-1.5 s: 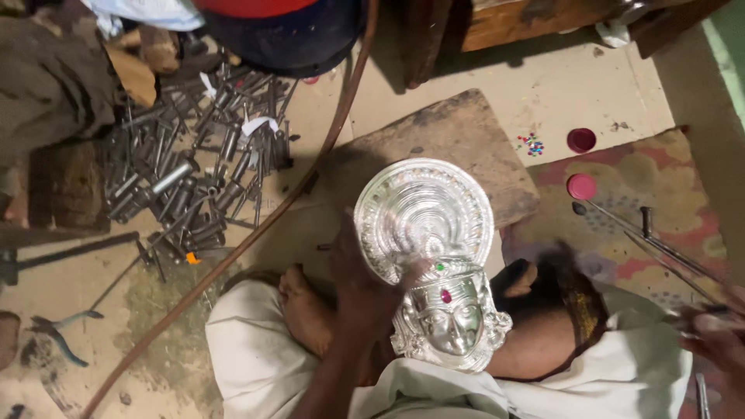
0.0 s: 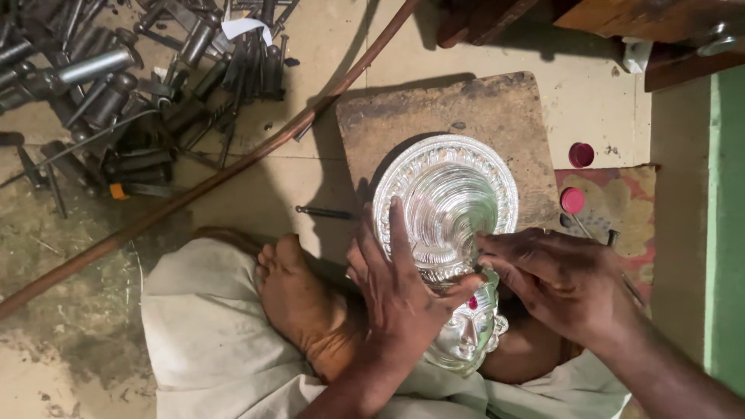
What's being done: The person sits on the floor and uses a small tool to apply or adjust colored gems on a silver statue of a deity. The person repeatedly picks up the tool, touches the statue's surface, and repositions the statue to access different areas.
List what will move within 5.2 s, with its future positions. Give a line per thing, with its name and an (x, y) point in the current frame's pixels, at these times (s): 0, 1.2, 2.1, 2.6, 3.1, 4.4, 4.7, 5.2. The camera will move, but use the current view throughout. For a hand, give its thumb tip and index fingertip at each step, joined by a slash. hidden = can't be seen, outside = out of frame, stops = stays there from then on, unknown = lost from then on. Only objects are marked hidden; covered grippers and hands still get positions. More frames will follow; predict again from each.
small flat metal tool: hidden hidden hidden (479, 244) (503, 237) (498, 254) (495, 247) hidden
left hand: (484, 282)/(391, 203) (468, 281)/(390, 199) (471, 272)/(392, 197) (483, 272)/(395, 197) (481, 277)/(392, 198) (472, 280)/(393, 203) (480, 278)/(393, 201) (473, 277)/(396, 195)
right hand: (500, 264)/(491, 243) (498, 274)/(466, 251) (495, 290)/(465, 263) (504, 248)/(504, 227) (513, 244)/(517, 218) (515, 261)/(524, 238) (506, 255)/(511, 227) (493, 271)/(469, 248)

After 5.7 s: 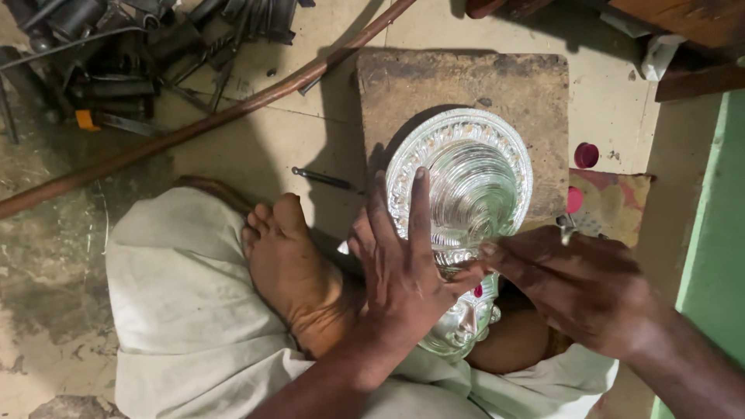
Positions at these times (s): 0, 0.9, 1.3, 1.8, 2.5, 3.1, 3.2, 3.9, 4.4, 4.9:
silver deity head statue: (462, 233) (456, 227) (456, 227) (462, 232) (476, 230) (478, 236) (479, 237) (496, 249) (454, 247) (473, 260)
small flat metal tool: hidden hidden hidden (508, 233) (509, 242) (509, 238) (508, 246) (560, 318) (564, 340) (567, 361)
left hand: (481, 272)/(420, 175) (483, 268)/(417, 170) (485, 271)/(417, 170) (489, 266)/(416, 171) (494, 269)/(413, 173) (490, 273)/(411, 175) (490, 275)/(411, 174) (489, 285)/(401, 173) (467, 112)/(460, 104) (378, 193)/(371, 191)
right hand: (512, 278)/(493, 249) (512, 273)/(493, 249) (506, 278)/(491, 247) (523, 249)/(522, 217) (535, 246)/(543, 225) (520, 250)/(527, 220) (525, 250)/(536, 223) (585, 322)/(587, 309) (456, 380)/(441, 361) (569, 349)/(545, 329)

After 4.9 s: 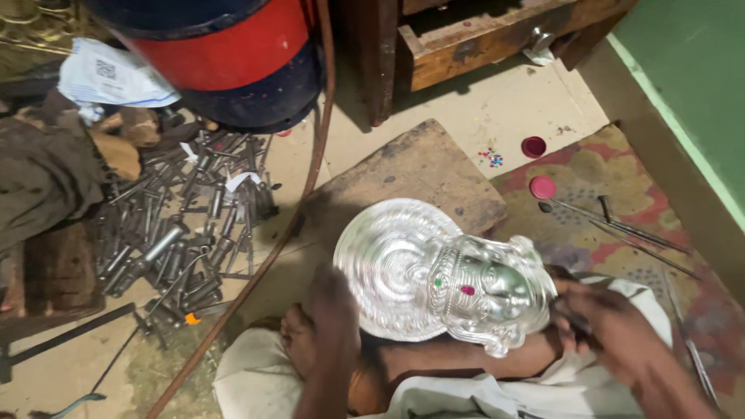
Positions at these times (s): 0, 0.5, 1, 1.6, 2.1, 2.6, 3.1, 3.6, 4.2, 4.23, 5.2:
silver deity head statue: (435, 279) (418, 290) (404, 288) (393, 282) (388, 279) (388, 276) (388, 277) (388, 277) (383, 276) (383, 276) (403, 281)
small flat metal tool: (573, 317) (579, 268) (446, 277) (420, 274) (408, 275) (408, 275) (408, 275) (417, 272) hidden hidden (468, 274)
left hand: (340, 274)/(342, 274) (368, 303)/(314, 281) (426, 299)/(352, 255) (418, 296)/(348, 257) (414, 296)/(345, 254) (420, 301)/(346, 253) (418, 294)/(346, 254) (416, 290)/(342, 256) (416, 295)/(340, 255) (416, 295)/(340, 255) (408, 301)/(399, 281)
right hand: (564, 305)/(542, 298) (573, 273)/(563, 242) (454, 280)/(458, 254) (430, 271)/(426, 245) (418, 273)/(408, 250) (410, 278)/(394, 258) (419, 273)/(406, 246) (427, 271)/(417, 246) (408, 282)/(388, 265) (408, 282)/(387, 264) (477, 273)/(484, 252)

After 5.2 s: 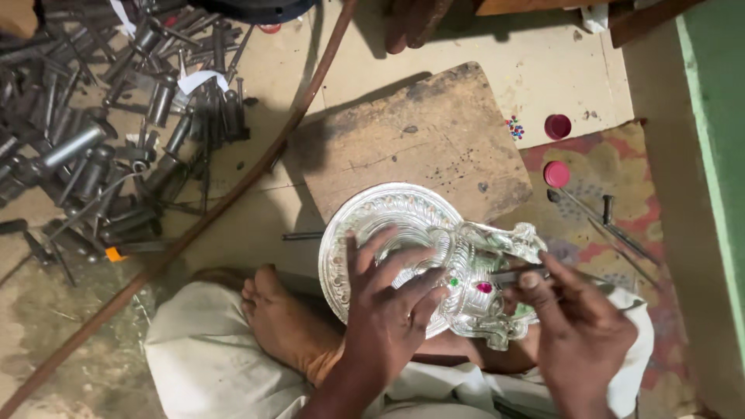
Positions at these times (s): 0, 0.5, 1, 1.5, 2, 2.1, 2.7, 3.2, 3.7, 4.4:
small flat metal tool: (516, 276) (484, 281) (476, 288) (481, 302) (473, 310) (465, 303) (461, 310) (475, 303) (488, 301) (480, 280)
left hand: (443, 297)/(440, 272) (450, 285)/(456, 277) (441, 289)/(454, 281) (434, 295)/(459, 283) (433, 297)/(455, 283) (435, 296)/(456, 282) (432, 296)/(456, 282) (438, 295)/(456, 280) (436, 291)/(460, 279) (453, 287)/(452, 273)
right hand: (530, 279)/(542, 255) (497, 289)/(514, 267) (496, 298)/(519, 279) (488, 313)/(505, 305) (473, 320)/(488, 311) (469, 321)/(485, 312) (461, 323)/(473, 319) (487, 320)/(505, 308) (492, 311)/(512, 300) (495, 287)/(516, 267)

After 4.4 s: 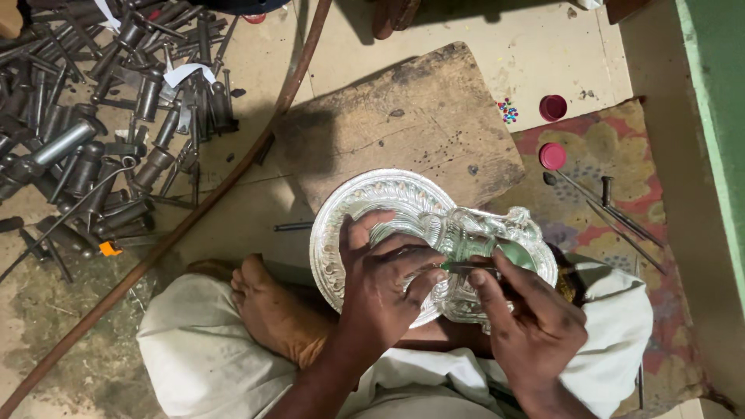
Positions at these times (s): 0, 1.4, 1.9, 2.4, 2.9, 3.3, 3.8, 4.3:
silver deity head statue: (435, 254) (413, 251) (410, 252) (411, 250) (420, 251) (423, 252) (426, 258) (438, 257)
small flat metal tool: (470, 267) (446, 256) (435, 255) (464, 238) (469, 257) (475, 266) (536, 256) hidden
left hand: (441, 275)/(440, 260) (435, 276)/(428, 252) (428, 276)/(418, 250) (434, 276)/(420, 253) (435, 276)/(424, 253) (436, 277)/(425, 255) (437, 283)/(424, 248) (365, 285)/(302, 257)
right hand: (486, 274)/(508, 252) (464, 250)/(465, 219) (451, 256)/(446, 222) (472, 241)/(479, 216) (486, 263)/(500, 236) (492, 273)/(509, 250) (562, 255)/(562, 239) (549, 224)/(532, 231)

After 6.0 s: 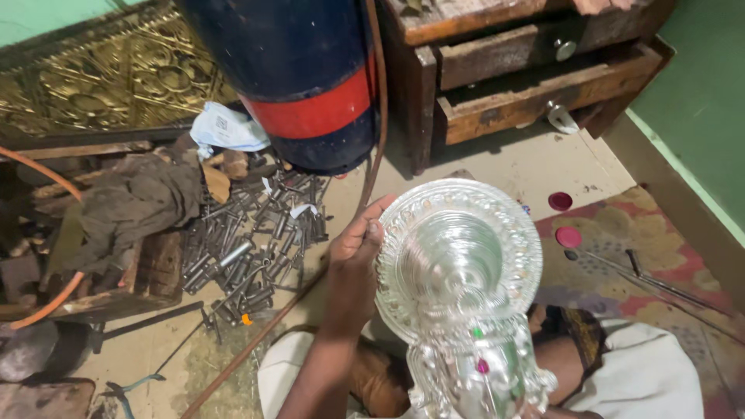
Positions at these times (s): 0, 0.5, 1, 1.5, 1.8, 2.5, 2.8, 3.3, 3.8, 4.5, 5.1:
silver deity head statue: (470, 310) (452, 326) (436, 315) (426, 309) (421, 307) (417, 305) stops
small flat metal tool: hidden hidden hidden (453, 283) (430, 293) (429, 291) (428, 291) (427, 290) (431, 290) (423, 301) (428, 288)
left hand: (377, 228)/(397, 209) (381, 270)/(382, 261) (385, 287)/(367, 264) (443, 319)/(367, 287) stops
right hand: (526, 405)/(523, 404) outside (558, 380)/(544, 357) (456, 290)/(447, 269) (433, 296)/(419, 281) (433, 298)/(411, 295) (441, 297)/(408, 292) (437, 289)/(422, 276) (440, 290)/(427, 275) (445, 297)/(414, 290) (438, 283)/(426, 269)

